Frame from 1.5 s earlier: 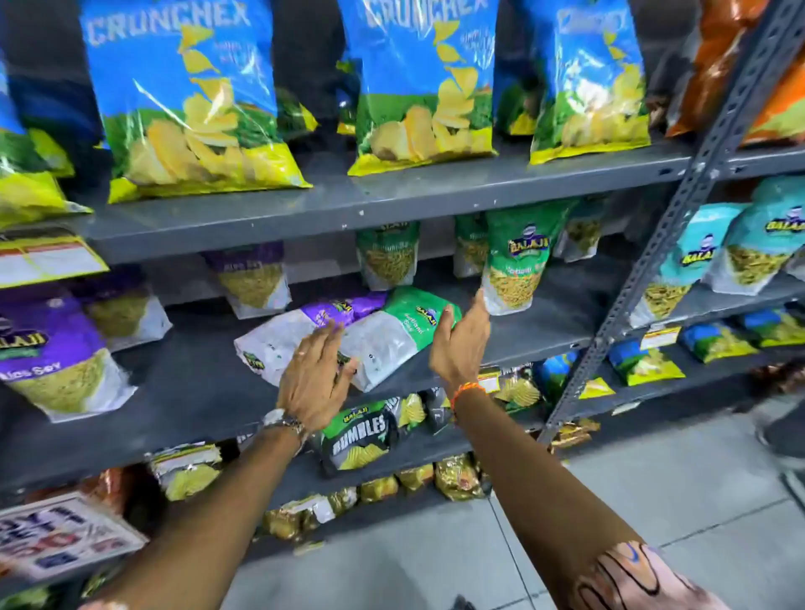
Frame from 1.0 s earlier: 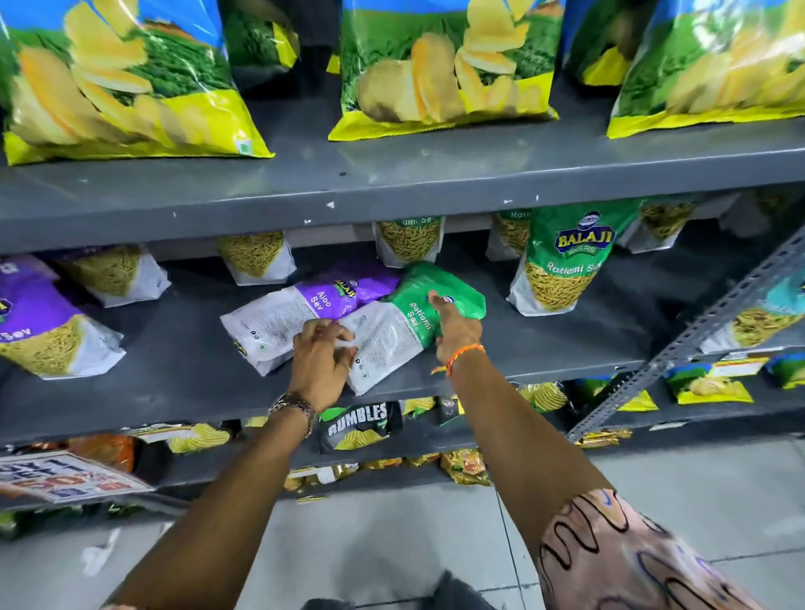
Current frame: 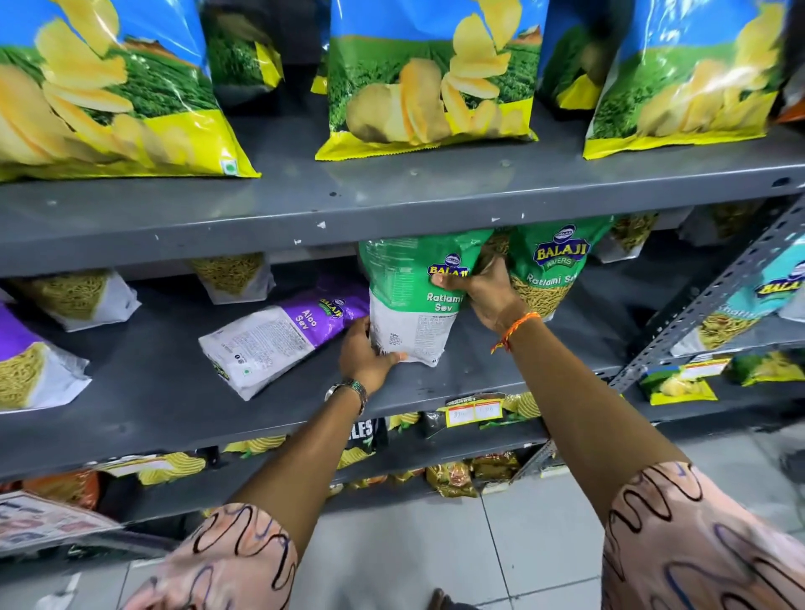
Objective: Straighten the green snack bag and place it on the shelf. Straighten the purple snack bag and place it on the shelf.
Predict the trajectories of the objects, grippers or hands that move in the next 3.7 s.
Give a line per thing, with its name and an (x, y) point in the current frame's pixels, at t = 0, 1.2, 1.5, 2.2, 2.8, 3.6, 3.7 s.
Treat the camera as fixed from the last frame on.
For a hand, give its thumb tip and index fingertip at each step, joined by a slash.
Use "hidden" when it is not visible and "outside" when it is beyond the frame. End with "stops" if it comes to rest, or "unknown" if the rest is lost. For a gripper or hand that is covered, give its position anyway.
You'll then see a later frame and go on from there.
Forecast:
purple Balaji Aloo Sev bag: (283, 335) (283, 335) (283, 335) (278, 332) (214, 317) (191, 326) (191, 326)
left hand: (407, 361)/(376, 330) (394, 334)/(369, 305) (372, 332)/(345, 304) (239, 364)/(235, 361) (200, 379)/(172, 340) (98, 308)/(155, 308) (105, 334)/(145, 327)
right hand: (432, 286)/(443, 262) (435, 323)/(436, 294) (436, 322)/(447, 298) (290, 332)/(296, 338) (227, 332)/(235, 289) (241, 369)/(237, 337) (258, 343)/(255, 312)

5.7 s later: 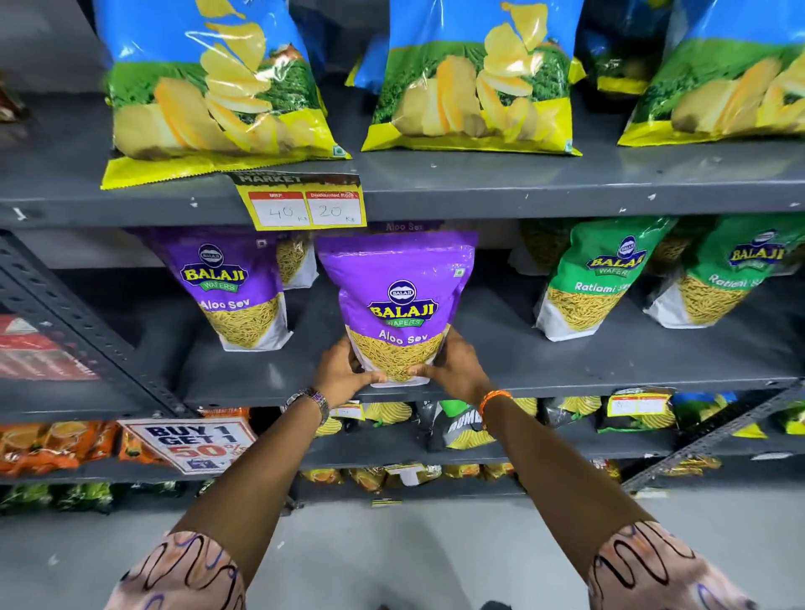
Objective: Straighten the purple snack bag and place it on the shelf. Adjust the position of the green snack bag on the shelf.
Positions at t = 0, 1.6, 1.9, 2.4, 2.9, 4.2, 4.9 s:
green Balaji Ratlami Sev bag: (600, 277) (600, 277) (600, 277) (600, 277) (584, 281) (574, 300) (574, 300)
purple Balaji Aloo Sev bag: (226, 289) (250, 314) (248, 315) (239, 339) (239, 339) hidden hidden
green Balaji Ratlami Sev bag: (729, 270) (729, 270) (729, 270) (729, 270) (729, 270) (710, 278) (742, 301)
left hand: (389, 381)/(374, 344) (243, 383)/(206, 336) (242, 387)/(199, 338) (362, 414)/(336, 378) (590, 333)/(549, 298) (708, 322)/(663, 282) (731, 363)/(696, 330)
right hand: (406, 368)/(422, 333) (256, 374)/(273, 340) (246, 377)/(266, 340) (476, 380)/(491, 367) (605, 319)/(607, 276) (727, 312)/(727, 275) (761, 353)/(757, 317)

